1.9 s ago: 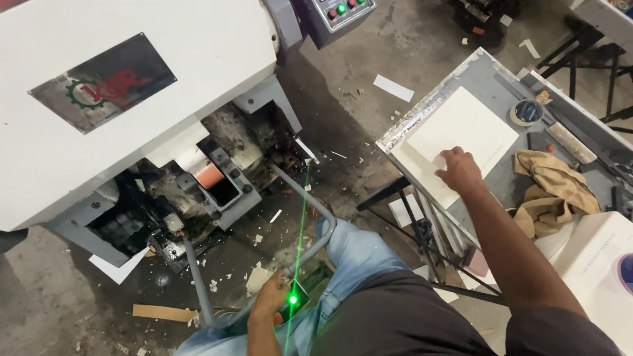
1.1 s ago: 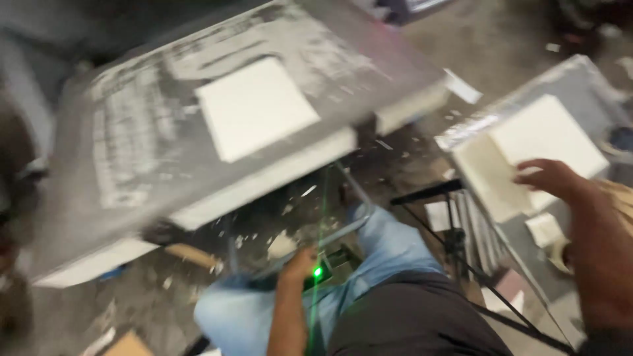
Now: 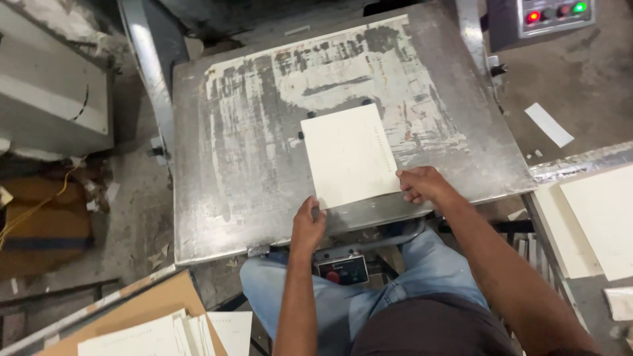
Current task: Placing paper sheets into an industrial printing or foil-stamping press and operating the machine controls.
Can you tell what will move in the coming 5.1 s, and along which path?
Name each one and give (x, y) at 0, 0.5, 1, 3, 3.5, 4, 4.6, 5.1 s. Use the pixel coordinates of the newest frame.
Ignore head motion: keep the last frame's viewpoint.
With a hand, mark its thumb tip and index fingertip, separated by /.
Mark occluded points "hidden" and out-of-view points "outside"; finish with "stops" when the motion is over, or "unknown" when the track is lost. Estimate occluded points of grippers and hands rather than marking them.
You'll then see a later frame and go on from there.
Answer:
cream printed planner sheets: (350, 156) (352, 155) (354, 175) hidden hidden outside stops
cream printed planner sheets: (605, 218) (605, 218) hidden outside outside (357, 202) (376, 194) (368, 181)
left hand: (322, 211)/(313, 197) (322, 213)/(314, 200) (321, 224)/(320, 220) unknown
right hand: (400, 174)/(400, 179) (393, 171)/(394, 175) (409, 192)/(408, 191) (596, 236)/(608, 228) (631, 207)/outside (412, 235)/(397, 222) (418, 200)/(416, 188) (419, 181)/(413, 169)

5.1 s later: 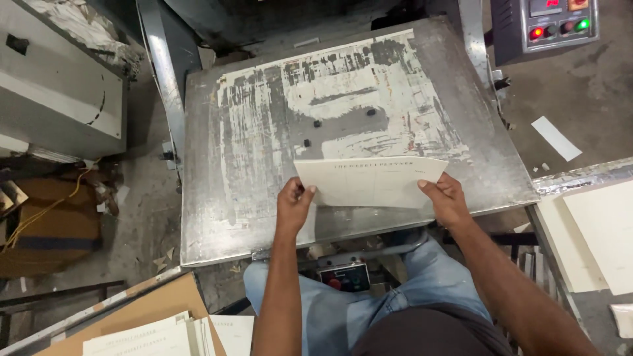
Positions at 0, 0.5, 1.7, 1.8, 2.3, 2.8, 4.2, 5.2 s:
cream printed planner sheets: (369, 181) (372, 185) (366, 178) (368, 177) (378, 159) (359, 161) (355, 160) hidden
left hand: (316, 187)/(313, 180) (321, 203)/(320, 192) (317, 200)/(314, 194) (313, 193)/(306, 185) (348, 210)/(346, 203) (332, 205)/(327, 193) (368, 283)/(356, 267) (354, 270)/(356, 261)
right hand: (421, 183)/(416, 171) (419, 181)/(416, 167) (425, 166)/(420, 157) (429, 164)/(424, 155) (428, 185)/(424, 183) (401, 197)/(404, 178) (399, 202)/(400, 175) (356, 56)/(366, 39)

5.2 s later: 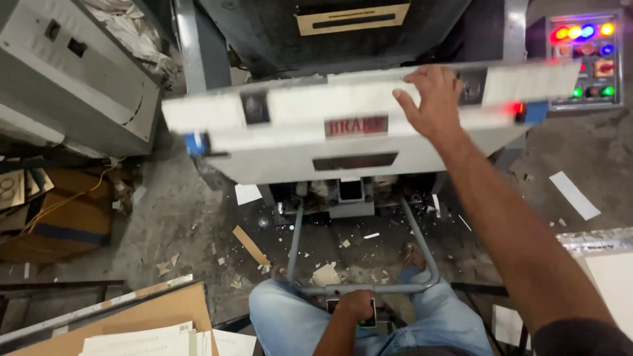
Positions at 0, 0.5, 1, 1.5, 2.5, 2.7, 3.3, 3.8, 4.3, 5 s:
cream printed planner sheets: hidden hidden hidden (388, 98) (387, 193) (386, 193) (383, 193) (385, 193) stops
left hand: (370, 313)/(372, 302) (369, 296)/(371, 287) (373, 288)/(376, 280) (372, 254)/(377, 238) (362, 249)/(349, 228) (361, 249)/(350, 228) (359, 250)/(348, 229) stops
right hand: (393, 104)/(404, 88) (407, 273)/(406, 267) (421, 297)/(419, 289) (418, 257)/(414, 240) (428, 211)/(432, 221) (427, 215)/(428, 223) (427, 215)/(425, 225) (433, 212)/(429, 223) (433, 211)/(437, 223) (433, 217)/(429, 213)

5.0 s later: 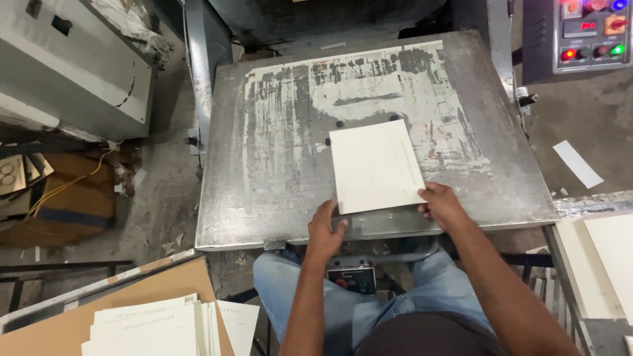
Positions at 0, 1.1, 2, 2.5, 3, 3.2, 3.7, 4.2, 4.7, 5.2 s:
cream printed planner sheets: (376, 167) (188, 295) outside (126, 330) stops
cream printed planner sheets: (613, 259) (613, 259) (613, 259) (613, 259) (613, 259) (613, 259) outside outside outside (589, 153)
left hand: (344, 223)/(333, 201) (238, 311)/(236, 301) outside (260, 285)/(247, 273) (372, 275)/(373, 259) (371, 278)/(373, 263) (370, 280)/(372, 265) (373, 282)/(374, 265) (377, 279)/(379, 262) (378, 255)/(384, 247)
right hand: (419, 192)/(415, 189) (346, 227)/(337, 219) (394, 226)/(388, 221) (437, 227)/(435, 222) (576, 258)/(615, 247) (592, 276)/(623, 262) (617, 279)/(628, 272) (610, 280)/(618, 276) (614, 270)/(617, 275) (610, 204)/(610, 216)

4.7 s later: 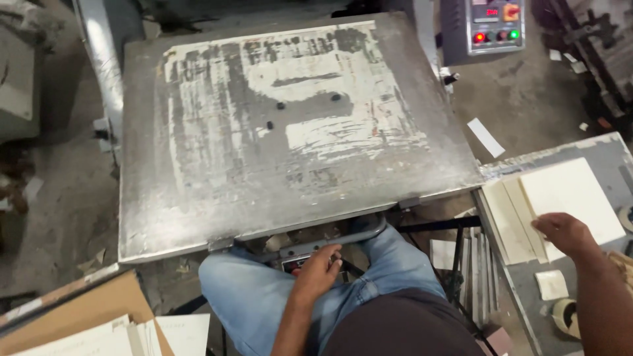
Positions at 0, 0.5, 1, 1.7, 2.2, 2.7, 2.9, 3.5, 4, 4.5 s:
cream printed planner sheets: (572, 203) (524, 110) (337, 190) (343, 166) (325, 168) (326, 172) (327, 171) (330, 167) (329, 157) (321, 154)
left hand: (340, 261)/(340, 245) (339, 238)/(343, 230) (329, 232)/(340, 230) (315, 216)/(309, 204) (274, 186)/(271, 176) (281, 199)/(281, 188) (281, 200)/(281, 191) (268, 187)/(259, 171) (312, 205)/(300, 191) (300, 203)/(290, 184)
right hand: (533, 220)/(535, 223) (529, 163)/(529, 174) (382, 224)/(375, 215) (384, 181)/(380, 170) (367, 167)/(361, 156) (366, 171)/(363, 157) (377, 164)/(375, 144) (388, 154)/(383, 147) (373, 177)/(369, 176) (362, 188)/(361, 168)

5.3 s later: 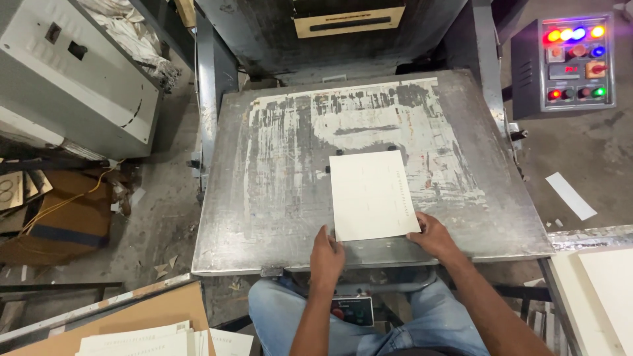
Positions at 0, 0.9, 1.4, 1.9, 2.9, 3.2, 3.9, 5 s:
left hand: (340, 243)/(326, 226) (364, 323)/(360, 311) unknown
right hand: (409, 235)/(410, 215) (407, 236)/(410, 215) (398, 225)/(410, 213) (392, 215)/(409, 215) (384, 262)/(378, 249) (398, 295)/(394, 284) (394, 287)/(391, 275) (417, 213)/(415, 218)

